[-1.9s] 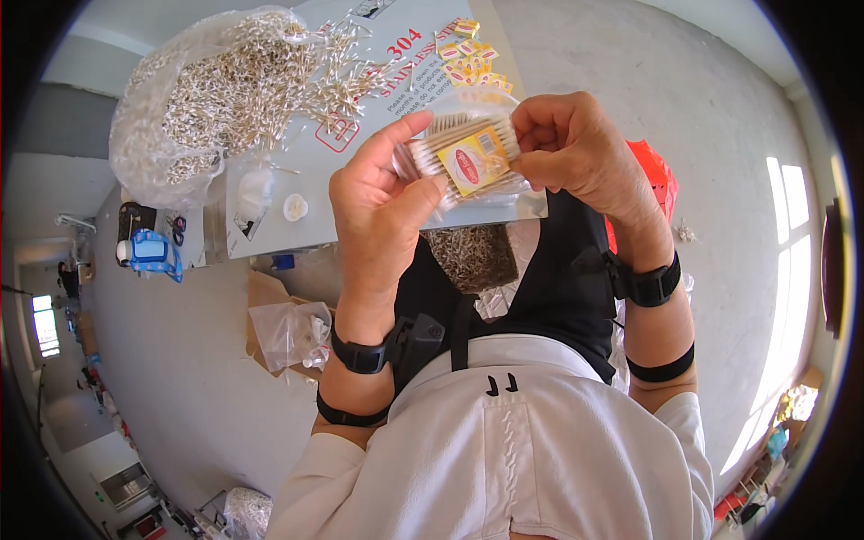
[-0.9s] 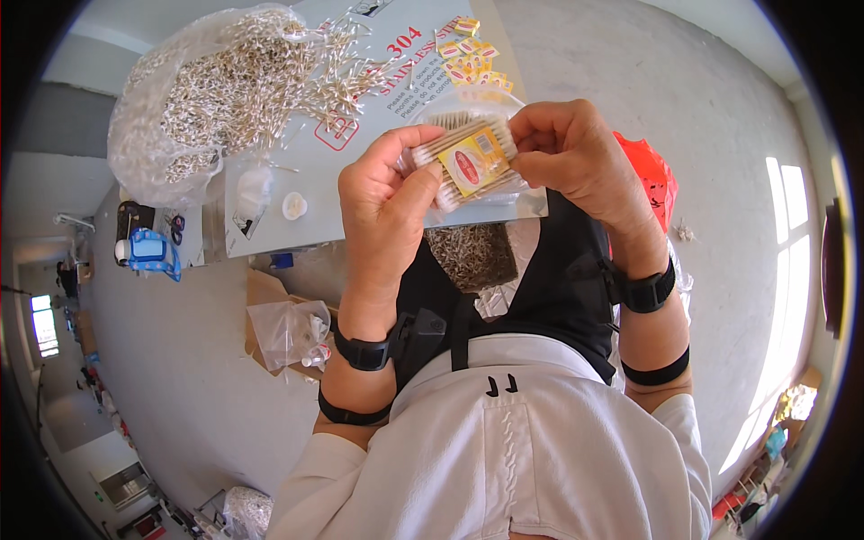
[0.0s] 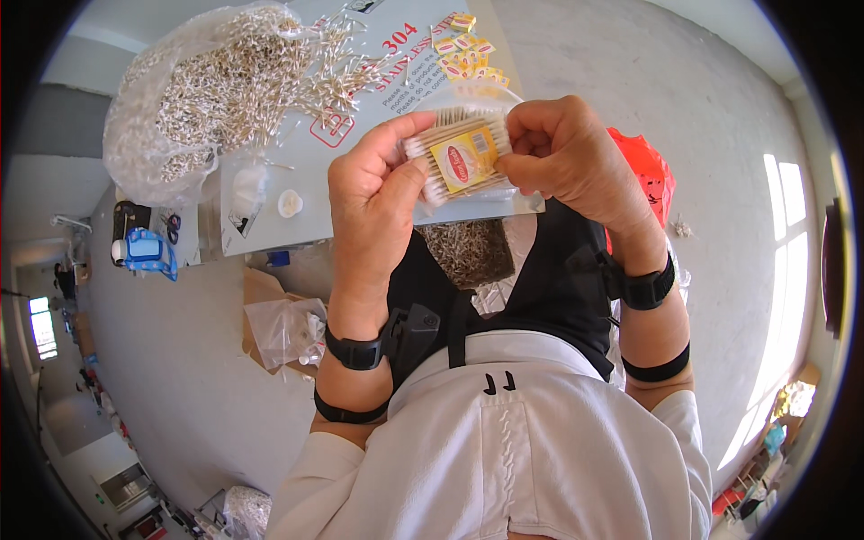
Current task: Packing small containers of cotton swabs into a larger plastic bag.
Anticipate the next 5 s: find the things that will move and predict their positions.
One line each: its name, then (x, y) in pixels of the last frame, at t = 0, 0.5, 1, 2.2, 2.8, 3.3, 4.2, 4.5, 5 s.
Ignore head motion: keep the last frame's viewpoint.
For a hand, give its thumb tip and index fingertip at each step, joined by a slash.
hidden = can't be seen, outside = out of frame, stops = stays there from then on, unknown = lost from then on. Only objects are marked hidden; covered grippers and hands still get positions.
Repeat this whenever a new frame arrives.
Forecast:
small cotton swab pack with yellow label: (462, 158) (461, 157) (488, 71) (455, 139) (472, 107) (426, 68) (455, 158) (451, 159) hidden
left hand: (422, 162)/(432, 118) (419, 155)/(430, 115) (401, 106)/(390, 84) (420, 119)/(423, 127) (399, 102)/(395, 89) (384, 67)/(366, 75) (428, 117)/(422, 128) (428, 131)/(414, 138) (474, 162)/(452, 147)
right hand: (508, 163)/(510, 161) (508, 164)/(510, 161) (508, 62)/(510, 60) (468, 117)/(466, 106) (486, 72)/(483, 72) (472, 74)/(466, 68) (461, 129)/(454, 110) (458, 132)/(473, 112) (517, 107)/(536, 96)

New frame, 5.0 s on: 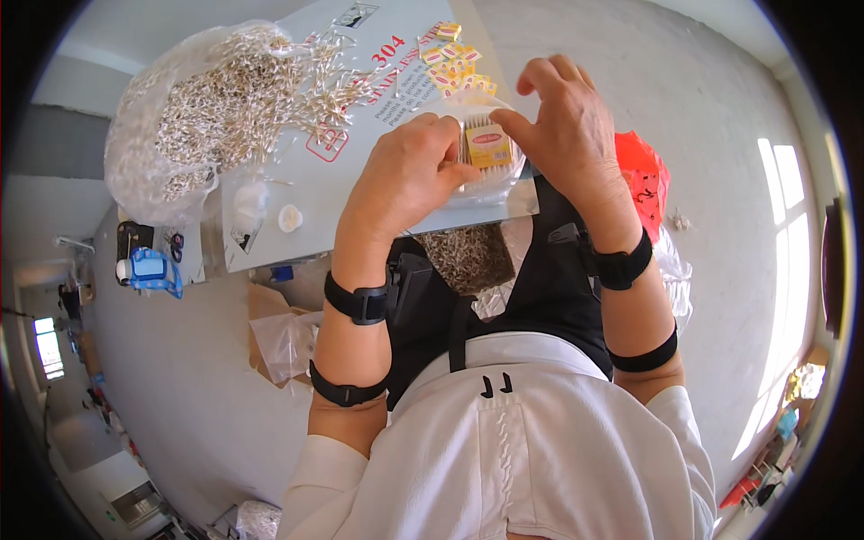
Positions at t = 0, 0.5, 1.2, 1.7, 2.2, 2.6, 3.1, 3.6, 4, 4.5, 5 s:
small cotton swab pack with yellow label: hidden hidden (445, 141) (453, 152) (441, 139) (432, 138) (438, 140) (442, 144) (418, 138) hidden hidden
clear zip bag of swab packs: (475, 154) (473, 158) (468, 150) (473, 157) (469, 151) (459, 156) (465, 155) (469, 149) (447, 160) (462, 165) (453, 164)
left hand: (466, 169)/(443, 156) (480, 166)/(459, 150) (456, 186)/(453, 155) (459, 189)/(473, 122) (466, 178)/(467, 132) (429, 172)/(433, 145) (416, 167)/(410, 154) (424, 158)/(409, 149) (413, 158)/(408, 141) (452, 167)/(459, 131) (432, 168)/(437, 152)
right hand: (503, 112)/(522, 100) (514, 143)/(524, 163) (519, 127)/(537, 149) (488, 139)/(482, 80) (491, 144)/(485, 101) (511, 155)/(511, 145) (513, 141)/(513, 135) (518, 130)/(524, 126) (463, 145)/(454, 138) (478, 150)/(465, 133) (476, 175)/(466, 163)

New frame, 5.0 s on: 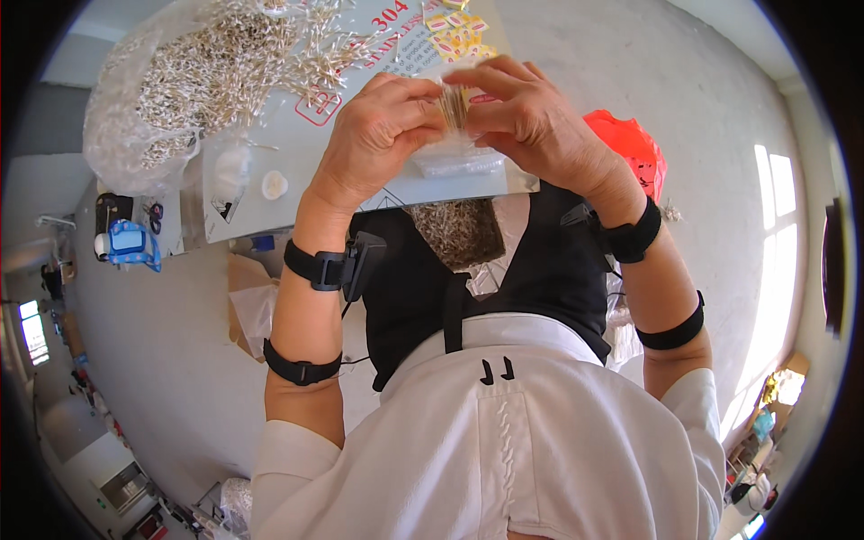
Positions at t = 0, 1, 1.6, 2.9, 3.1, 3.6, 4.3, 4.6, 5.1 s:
small cotton swab pack with yellow label: hidden (425, 106) (440, 110) (449, 128) (443, 126) (443, 127) (448, 136) (440, 143) (450, 148)
clear zip bag of swab packs: (456, 134) (453, 121) (457, 123) (466, 132) (460, 130) (460, 131) (468, 149) (463, 154) (465, 159)
left hand: (435, 136)/(442, 119) (414, 116)/(401, 91) (433, 85)/(433, 66) (417, 120)/(426, 111) (391, 138)/(391, 123) (393, 141)/(374, 134) (393, 144)/(375, 138) (387, 146)/(384, 136) (436, 143)/(437, 127)
right hand: (482, 146)/(473, 134) (481, 101)/(487, 100) (476, 99)/(474, 98) (490, 114)/(491, 105) (489, 113)/(492, 106) (495, 110)/(497, 106) (501, 123)/(506, 118) (496, 130)/(503, 123) (485, 134)/(494, 127)

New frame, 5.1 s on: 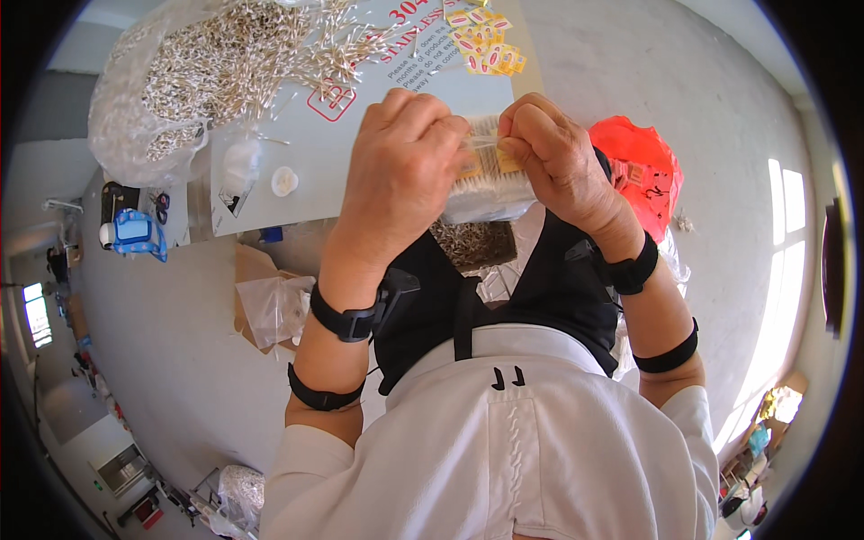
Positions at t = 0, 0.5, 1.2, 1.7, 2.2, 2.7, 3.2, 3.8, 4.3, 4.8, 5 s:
small cotton swab pack with yellow label: (471, 157) hidden hidden hidden hidden hidden hidden (457, 104) (452, 106) (456, 113) hidden
clear zip bag of swab packs: (486, 169) (492, 170) (494, 163) (496, 166) (508, 164) (524, 156) (521, 153) stops
left hand: (456, 150)/(458, 133) (472, 152)/(468, 147) (459, 157)/(468, 151) (460, 153)/(464, 149) (521, 163)/(523, 136) (519, 160)/(517, 149) (518, 147)/(525, 142) (527, 135)/(522, 134) (516, 140)/(521, 132) (531, 138)/(525, 139) (524, 138)/(518, 134)
right hand: (508, 142)/(518, 136) (507, 148)/(517, 144) (563, 163)/(560, 134) (573, 148)/(576, 144) (571, 146)/(573, 139) (579, 147)/(587, 144) (575, 150)/(580, 148) (570, 146)/(578, 136) (551, 151)/(561, 142) (586, 148)/(594, 135) (545, 148)/(556, 143)

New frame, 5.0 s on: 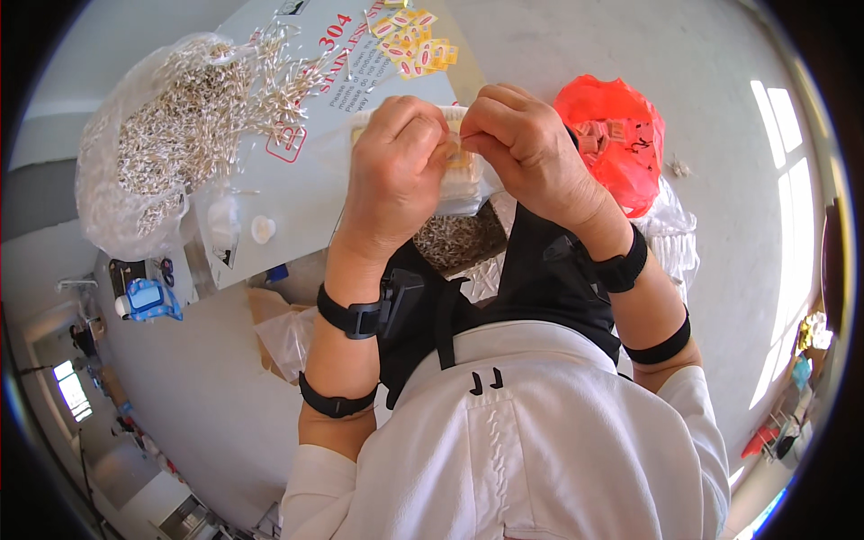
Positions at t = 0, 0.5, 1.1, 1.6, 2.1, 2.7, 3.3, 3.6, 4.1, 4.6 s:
clear zip bag of swab packs: (440, 158) (446, 153) (450, 153) (458, 156) (455, 160) (457, 156) (459, 157) (466, 154) stops
left hand: (446, 140)/(433, 140) (430, 149)/(415, 144) (440, 135)/(426, 137) (439, 146)/(433, 146) (445, 133)/(439, 135) (420, 141)/(412, 139) (435, 144)/(433, 131) (445, 146)/(444, 134) (457, 163)/(447, 139) (456, 160)/(434, 150)
right hand: (473, 142)/(480, 134) (490, 129)/(500, 122) (491, 129)/(499, 121) (519, 139)/(528, 131) (470, 140)/(476, 127) (485, 131)/(497, 120) (490, 137)/(499, 125) stops

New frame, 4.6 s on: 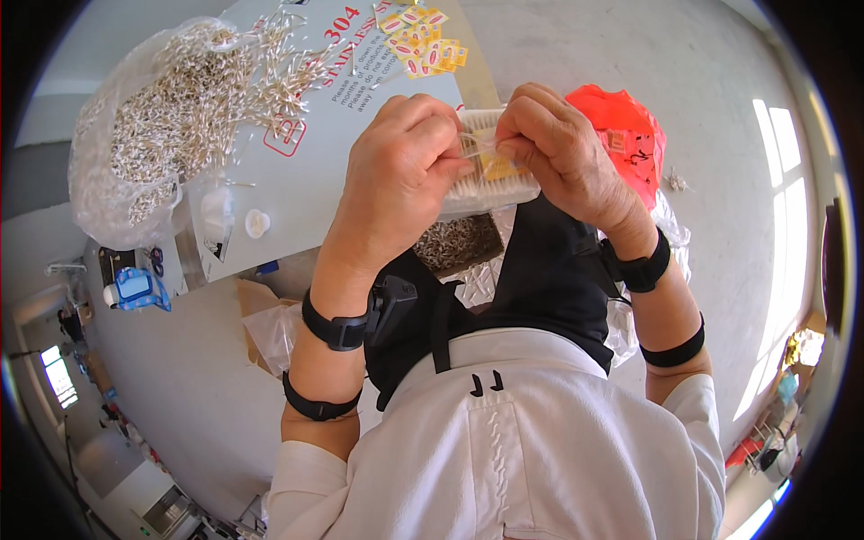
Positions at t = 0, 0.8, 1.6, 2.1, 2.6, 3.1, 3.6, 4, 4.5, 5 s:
small cotton swab pack with yellow label: hidden hidden (442, 162) (444, 169) (442, 171) (455, 172) (453, 176) (452, 179) stops
clear zip bag of swab packs: (481, 165) (472, 167) (467, 164) (468, 169) (466, 170) (473, 172) (483, 171) (471, 174) (463, 179) (459, 179)
left hand: (466, 167)/(445, 156) (460, 146)/(443, 145) (401, 167)/(382, 159) (400, 176)/(390, 172) (398, 171)/(413, 160) (440, 170)/(440, 158) (459, 182)/(456, 166) (439, 171)/(446, 162) (430, 189)/(428, 177) (428, 178)/(427, 171)
right hand: (507, 147)/(518, 137) (487, 148)/(491, 138) (499, 158)/(509, 144) (502, 158)/(513, 147) (498, 161)/(510, 149) (504, 158)/(513, 146) (500, 161)/(509, 148) (487, 168)/(490, 153) (482, 177)/(485, 162) (473, 170)/(479, 160)

